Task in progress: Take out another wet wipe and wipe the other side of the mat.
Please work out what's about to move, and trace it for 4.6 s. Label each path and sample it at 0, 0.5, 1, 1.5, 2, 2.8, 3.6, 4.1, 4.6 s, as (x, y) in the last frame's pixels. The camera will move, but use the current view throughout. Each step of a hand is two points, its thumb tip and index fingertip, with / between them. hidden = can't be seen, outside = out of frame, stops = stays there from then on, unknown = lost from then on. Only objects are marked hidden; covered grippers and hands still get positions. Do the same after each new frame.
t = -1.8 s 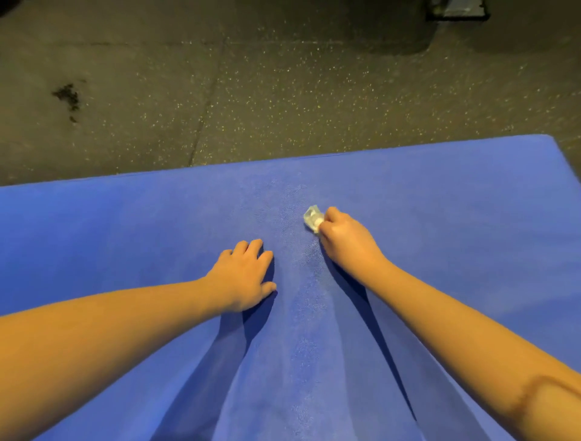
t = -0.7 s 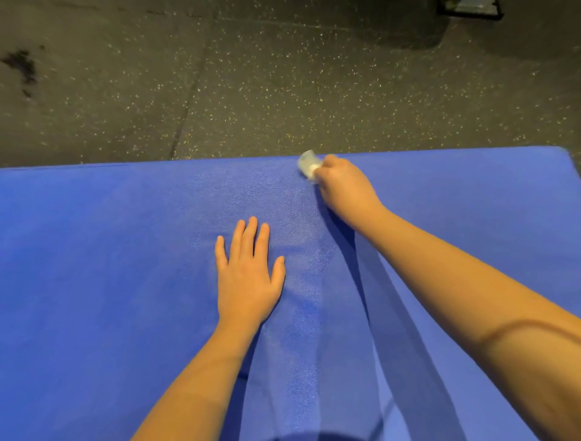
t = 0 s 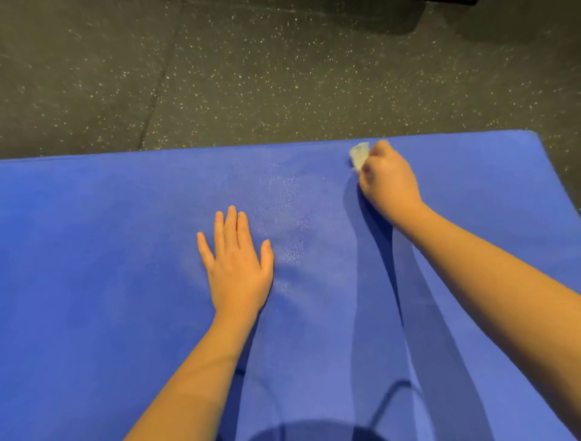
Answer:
crumpled white wet wipe: (360, 155) (331, 193) (326, 235) (357, 241) (327, 321) (329, 417) outside outside outside
left hand: (263, 241)/(240, 217) (262, 242)/(251, 219) (270, 256)/(250, 230) (272, 277)/(254, 252) (274, 283)/(256, 255) (278, 339)/(267, 305) (317, 407)/(285, 359) stops
right hand: (370, 168)/(373, 174) (342, 209)/(341, 214) (334, 242)/(345, 253) (360, 251)/(368, 265) (332, 331)/(344, 340) (338, 429)/(351, 434) outside outside outside

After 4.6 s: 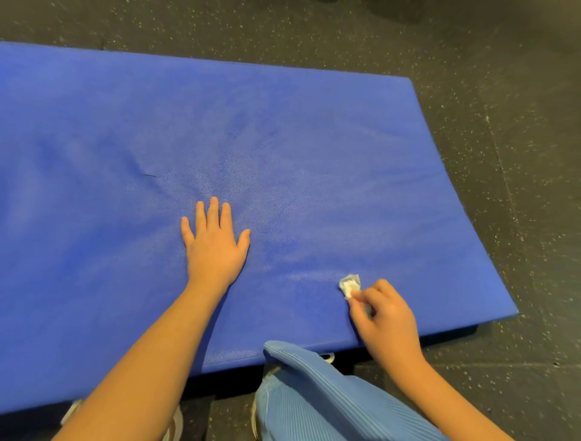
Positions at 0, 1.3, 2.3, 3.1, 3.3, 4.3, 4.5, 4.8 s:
crumpled white wet wipe: (350, 286) (297, 224) (292, 218) (288, 186) (299, 153) (282, 113) (272, 105) (296, 83)
left hand: (244, 228)/(222, 202) (246, 227)/(222, 209) (247, 198)/(235, 181) (245, 176)/(231, 163) (245, 167)/(230, 152) (243, 131)/(227, 119) (242, 133)/(227, 125) (251, 123)/(240, 110)
right hand: (352, 296)/(358, 311) (300, 227)/(304, 232) (296, 211)/(298, 213) (296, 191)/(298, 189) (300, 157)/(306, 165) (291, 115)/(298, 122) (278, 106)/(287, 116) (302, 77)/(307, 88)

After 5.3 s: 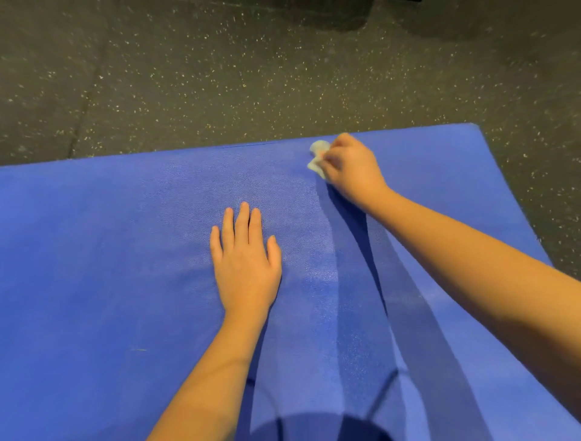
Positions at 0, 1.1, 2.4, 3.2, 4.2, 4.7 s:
crumpled white wet wipe: (318, 158) (328, 257) (404, 323) outside outside (463, 420)
left hand: (266, 236)/(250, 213) (263, 235)/(253, 216) (335, 346)/(319, 311) (367, 399)/(350, 351) (395, 429)/(357, 373) (400, 434)/(357, 374)
right hand: (322, 163)/(330, 170) (336, 263)/(337, 266) (410, 328)/(418, 345) outside outside (472, 432)/outside

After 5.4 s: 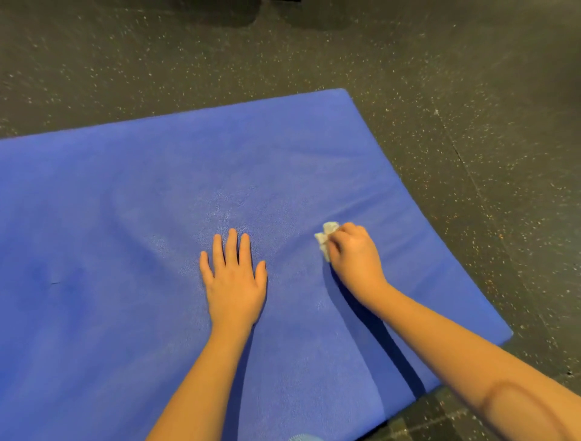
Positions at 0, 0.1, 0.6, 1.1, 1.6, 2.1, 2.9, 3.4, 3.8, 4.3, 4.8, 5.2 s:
crumpled white wet wipe: (326, 238) (300, 261) (294, 220) (310, 164) (273, 154) (268, 129) (291, 127) (299, 198) (315, 237) (337, 274) (371, 355) (364, 351)
blue padded gym mat: (195, 273) (195, 273) (195, 273) (195, 273) (195, 273) (195, 273) (195, 273) (195, 273) (195, 273) (195, 273) (195, 273) (138, 281)
left hand: (260, 262)/(243, 244) (259, 262)/(242, 243) (249, 236)/(235, 225) (240, 200)/(226, 189) (239, 185)/(224, 171) (239, 185)/(224, 171) (237, 186)/(222, 171) (249, 204)/(237, 189) (257, 214)/(243, 195) (255, 264)/(250, 240) (273, 376)/(273, 322) outside/(254, 380)
right hand: (327, 236)/(338, 252) (300, 263)/(314, 274) (298, 228)/(301, 231) (319, 167)/(324, 176) (282, 159)/(290, 168) (283, 139)/(283, 144) (299, 139)/(292, 139) (307, 209)/(306, 214) (325, 244)/(327, 249) (344, 282)/(338, 277) (382, 367)/(375, 365) (387, 426)/(367, 368)

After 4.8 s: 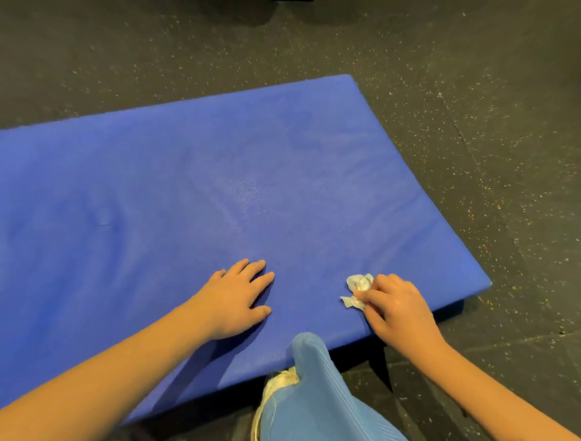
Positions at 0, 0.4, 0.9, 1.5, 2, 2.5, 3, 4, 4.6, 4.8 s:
crumpled white wet wipe: (357, 291) (352, 290) (338, 278) (250, 333) (286, 339) (314, 334) (374, 289) (346, 269) (360, 222) (331, 234)
blue padded gym mat: (195, 227) (165, 239) (148, 211) (103, 246) (177, 245) stops
left hand: (271, 303)/(274, 264) (231, 377)/(255, 304) (143, 366)/(187, 291) (83, 417)/(114, 353) (162, 345)/(165, 323) (226, 332)/(233, 283) (258, 316)/(263, 270) (259, 320)/(267, 272) (262, 308)/(259, 298) (263, 316)/(264, 299)
right hand: (365, 299)/(361, 301) (370, 354)/(354, 303) (365, 331)/(329, 288) (265, 402)/(258, 343) (284, 352)/(295, 350) (322, 353)/(324, 355) (379, 306)/(378, 309) (357, 281)/(354, 283) (366, 234)/(361, 238) (341, 243)/(337, 245)

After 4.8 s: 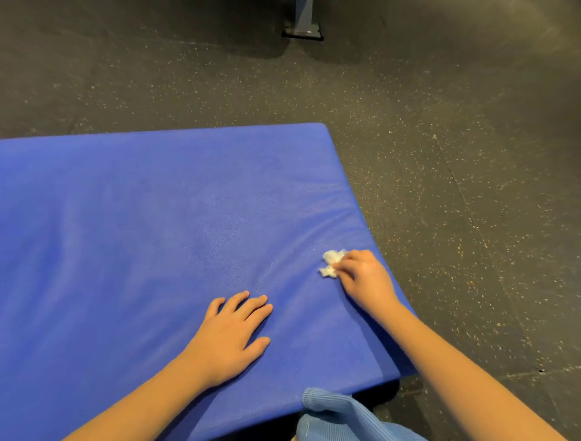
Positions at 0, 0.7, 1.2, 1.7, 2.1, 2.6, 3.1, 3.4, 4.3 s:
crumpled white wet wipe: (331, 263) (307, 248) (319, 218) (315, 224) (324, 219) (329, 195) (329, 179) (330, 169) (295, 167)
left hand: (265, 341)/(265, 323) (261, 299)/(261, 268) (252, 298)/(259, 268) (270, 224)/(266, 205) (275, 225)/(265, 212) (261, 197)/(254, 187) (258, 194)/(256, 185) (256, 194)/(255, 184) (252, 177)/(243, 166)
right hand: (341, 273)/(336, 274) (311, 251)/(315, 260) (324, 219)/(325, 218) (325, 232)/(323, 237) (334, 229)/(333, 226) (338, 193)/(340, 194) (336, 178)/(338, 179) (336, 173)/(337, 176) (302, 173)/(304, 176)

